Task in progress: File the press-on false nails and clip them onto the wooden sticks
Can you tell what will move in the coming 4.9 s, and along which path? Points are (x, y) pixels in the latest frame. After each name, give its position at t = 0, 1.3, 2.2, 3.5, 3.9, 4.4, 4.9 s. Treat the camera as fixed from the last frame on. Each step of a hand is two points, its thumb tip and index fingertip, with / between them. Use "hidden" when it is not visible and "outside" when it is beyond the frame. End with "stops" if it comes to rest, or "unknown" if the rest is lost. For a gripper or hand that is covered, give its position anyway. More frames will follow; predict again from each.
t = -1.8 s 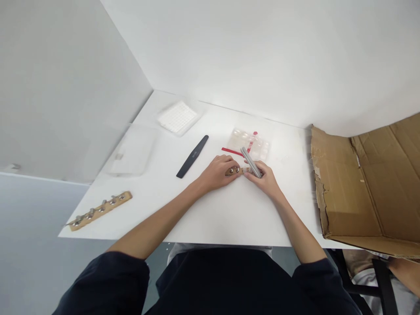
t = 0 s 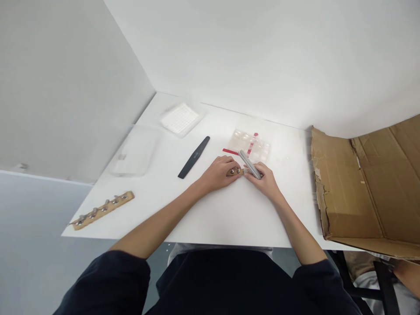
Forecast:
grey nail file: (250, 164) (250, 164) (300, 153) (300, 158) stops
left hand: (241, 174)/(240, 171) (241, 174)/(240, 172) (237, 174)/(238, 169) (251, 140)/(257, 143) (250, 139)/(254, 144) (254, 140)/(255, 145) (263, 140)/(261, 142)
right hand: (244, 174)/(243, 168) (244, 173)/(244, 170) (297, 160)/(299, 153) (296, 162)/(292, 158) stops

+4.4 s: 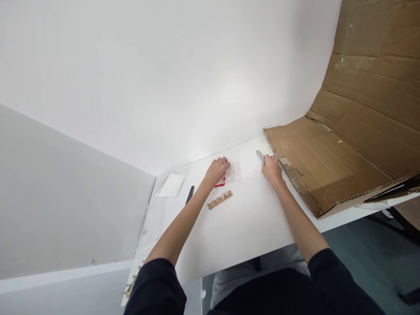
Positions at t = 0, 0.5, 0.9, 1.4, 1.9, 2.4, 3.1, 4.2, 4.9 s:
clear false nail: hidden hidden (217, 163) (208, 186) (213, 195) (216, 200) (215, 186) (224, 195) (233, 179)
left hand: (225, 167)/(230, 170) (226, 165)/(228, 167) (212, 159)/(213, 165) (199, 185)/(204, 191) (205, 191)/(212, 199) (209, 195)/(214, 201) (212, 186)/(213, 188) (223, 200)/(222, 195) (208, 193)/(211, 192)
right hand: (266, 163)/(263, 160) (266, 163)/(264, 160) (266, 163)/(263, 158) (264, 163)/(262, 157) (265, 164)/(262, 158) (263, 164)/(262, 158) (229, 179)/(228, 183) (223, 194)/(236, 196) (231, 174)/(236, 179)

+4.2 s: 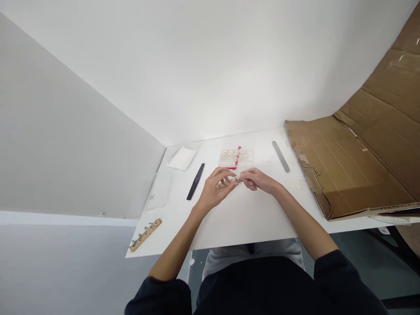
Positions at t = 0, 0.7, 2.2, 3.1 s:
clear false nail: (238, 178) (248, 164) stops
left hand: (237, 182)/(236, 177) (220, 173)/(222, 173) (239, 157)/(241, 160) (241, 150)/(241, 150)
right hand: (238, 177)/(250, 181) (248, 159)/(251, 165) stops

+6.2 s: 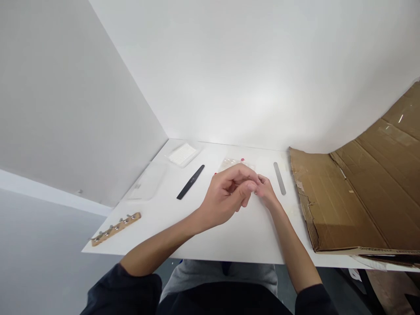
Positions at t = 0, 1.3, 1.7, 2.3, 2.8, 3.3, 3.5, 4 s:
clear false nail: (259, 185) (265, 188) (265, 189) (257, 172) (247, 165) hidden hidden hidden
left hand: (259, 181)/(258, 188) (265, 192)/(263, 188) (264, 194)/(264, 189) (256, 175)/(254, 173) (245, 166)/(244, 168) (242, 168)/(242, 169) (245, 168)/(246, 169) (248, 172)/(249, 174)

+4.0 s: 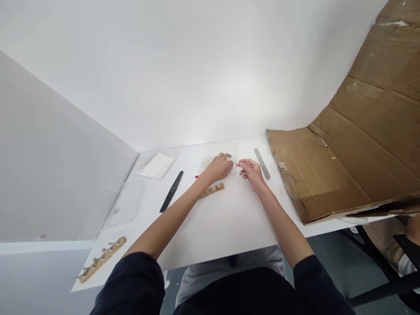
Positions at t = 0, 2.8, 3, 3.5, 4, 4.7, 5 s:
left hand: (230, 166)/(232, 168) (228, 163)/(225, 171) (224, 160)/(223, 165) (230, 159)/(227, 164) (200, 166)/(206, 165) (203, 168)/(206, 167) (202, 164)/(204, 165)

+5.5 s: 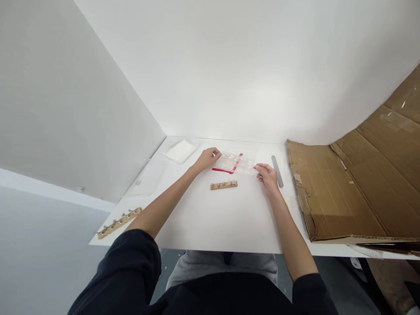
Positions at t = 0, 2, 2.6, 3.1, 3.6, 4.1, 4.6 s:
black nail file: (189, 177) (189, 177) (194, 171) (191, 176) (234, 129) (219, 119) (240, 130)
left hand: (221, 154)/(220, 156) (260, 185)/(263, 179) (199, 172)/(194, 167) (192, 182)/(188, 178) (235, 141)/(235, 129) (216, 125)/(223, 123) (223, 139)/(232, 144)
right hand: (256, 166)/(257, 166) (252, 175)/(251, 173) (255, 166)/(254, 163) (251, 167)/(253, 168) (254, 167)/(257, 169) (243, 123)/(247, 128) (228, 128)/(234, 139)

